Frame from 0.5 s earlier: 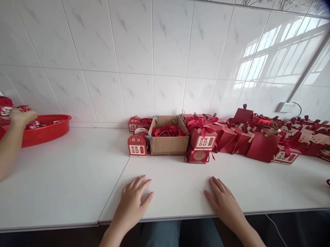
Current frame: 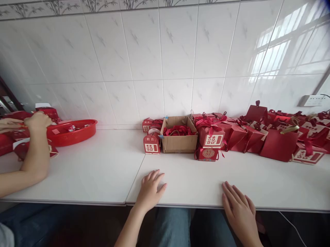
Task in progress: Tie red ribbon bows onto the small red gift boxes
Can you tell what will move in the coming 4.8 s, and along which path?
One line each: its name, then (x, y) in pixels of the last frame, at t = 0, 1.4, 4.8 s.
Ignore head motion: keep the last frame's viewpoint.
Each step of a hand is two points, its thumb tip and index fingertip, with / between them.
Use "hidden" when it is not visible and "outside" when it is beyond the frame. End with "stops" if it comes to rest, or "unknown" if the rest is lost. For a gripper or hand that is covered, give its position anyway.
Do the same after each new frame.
red gift box with arched flaps: (152, 143) (152, 143) (168, 171)
left hand: (164, 185)/(166, 176) (157, 178)/(155, 177) (157, 182)/(150, 165)
right hand: (224, 198)/(222, 186) (230, 202)/(225, 191) unknown

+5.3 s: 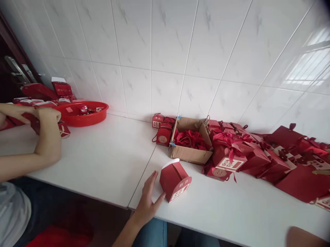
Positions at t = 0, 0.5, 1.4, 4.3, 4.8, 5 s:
red satin ribbon: hidden hidden (206, 242) outside outside outside
left hand: (161, 195)/(157, 176) (162, 195)/(158, 175) outside unknown

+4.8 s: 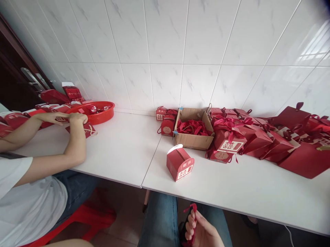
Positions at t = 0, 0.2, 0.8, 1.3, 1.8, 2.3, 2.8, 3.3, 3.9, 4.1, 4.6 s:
red gift box with arched flaps: (180, 163) (180, 163) (180, 163) (180, 163) (180, 163) (180, 163) (183, 161) (184, 163) (184, 168) stops
red satin ribbon: (192, 222) (192, 218) (193, 212) (177, 206) (186, 201) (190, 194) (193, 182) (194, 182) (197, 184) stops
right hand: (196, 213)/(194, 218) (195, 212)/(193, 217) (195, 209)/(192, 222) (182, 228)/(177, 239) (190, 204)/(184, 203) (196, 193)/(193, 199) (198, 169)/(197, 176) (198, 167)/(197, 175) (199, 173)/(199, 181) stops

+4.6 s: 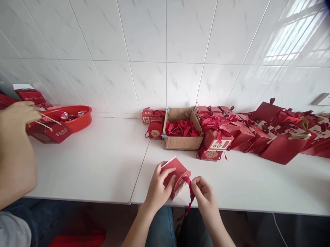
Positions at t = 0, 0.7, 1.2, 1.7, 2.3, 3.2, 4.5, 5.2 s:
red satin ribbon: (191, 193) (192, 195) (191, 193) (187, 183) (187, 182) (188, 187) (229, 212) (183, 186)
left hand: (173, 175)/(176, 169) (173, 175)/(176, 169) (173, 173)/(178, 169) (177, 175)/(178, 179) (176, 174)/(178, 179) (174, 170)/(175, 175) (173, 164)/(168, 158) (174, 167)/(169, 163)
right hand: (193, 180)/(193, 189) (191, 181)/(192, 190) (189, 178)/(189, 185) (188, 181)/(189, 187) (188, 180)/(189, 186) (189, 181)/(189, 186) (323, 208)/(288, 201) (180, 167)/(183, 175)

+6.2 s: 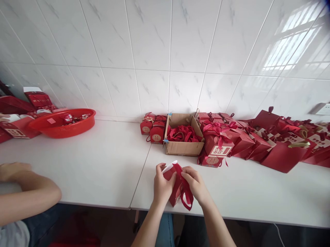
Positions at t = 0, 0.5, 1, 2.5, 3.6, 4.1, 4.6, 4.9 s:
red gift box with arched flaps: (175, 184) (175, 185) (176, 185) (179, 185) (184, 190) stops
red satin ribbon: (186, 191) (185, 191) (185, 190) (160, 168) (163, 178) (167, 177) (172, 175) (175, 177)
left hand: (175, 172)/(167, 165) (176, 172)/(168, 167) (176, 172)/(169, 168) (130, 169)/(127, 170) (119, 175)/(115, 176) (114, 172)/(111, 175) (124, 146)/(120, 147) (150, 138)/(147, 138)
right hand: (182, 172)/(184, 180) (180, 171)/(180, 179) (180, 173)/(181, 180) (196, 192)/(193, 180) (216, 184)/(214, 186) (221, 177)/(221, 177) (234, 156)/(229, 160) (243, 146)/(239, 150)

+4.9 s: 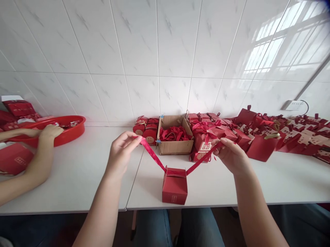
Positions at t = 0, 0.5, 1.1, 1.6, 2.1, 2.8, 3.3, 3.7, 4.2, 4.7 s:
red gift box with arched flaps: (175, 186) (175, 186) (175, 186) (175, 186) (175, 186) (179, 185) (178, 177) stops
red satin ribbon: (166, 171) (169, 164) (168, 165) (170, 161) (173, 155) (170, 159) (170, 154) (169, 153) (170, 151) (173, 145)
left hand: (142, 138)/(139, 139) (172, 133)/(166, 137) (167, 136)/(160, 134) (174, 131)/(170, 127) (177, 134)/(177, 134) (174, 133)/(171, 136) (173, 131)/(171, 132) (171, 130)/(169, 132) (174, 129)/(174, 131) (184, 134)/(177, 132)
right hand: (222, 139)/(219, 143) (202, 134)/(198, 137) (197, 134)/(197, 134) (190, 137)/(189, 138) (180, 139)/(181, 140) (192, 131)/(193, 134) (193, 130)/(193, 132) (193, 130)/(194, 132) (189, 127)/(190, 131) (184, 133)/(180, 136)

